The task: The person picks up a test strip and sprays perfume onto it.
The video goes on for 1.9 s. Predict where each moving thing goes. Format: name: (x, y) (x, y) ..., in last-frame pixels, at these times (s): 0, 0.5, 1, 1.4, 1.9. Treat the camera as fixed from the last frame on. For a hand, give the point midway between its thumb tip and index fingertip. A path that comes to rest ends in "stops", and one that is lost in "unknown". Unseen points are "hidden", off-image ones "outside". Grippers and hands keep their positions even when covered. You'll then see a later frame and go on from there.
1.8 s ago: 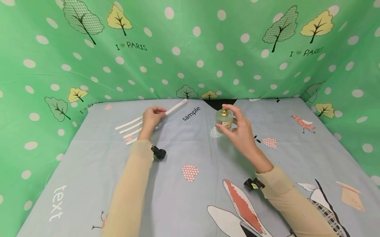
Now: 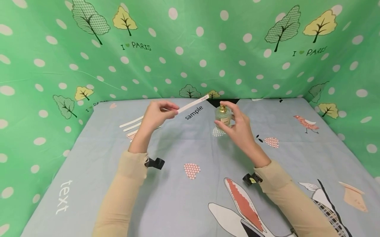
white paper test strip: (193, 103) (191, 106) (174, 113) (158, 123) (151, 134)
round glass perfume bottle: (223, 115) (227, 113) (233, 110) stops
left hand: (175, 110) (173, 112) (157, 120) (143, 130) (137, 140)
right hand: (217, 112) (220, 109) (230, 105) stops

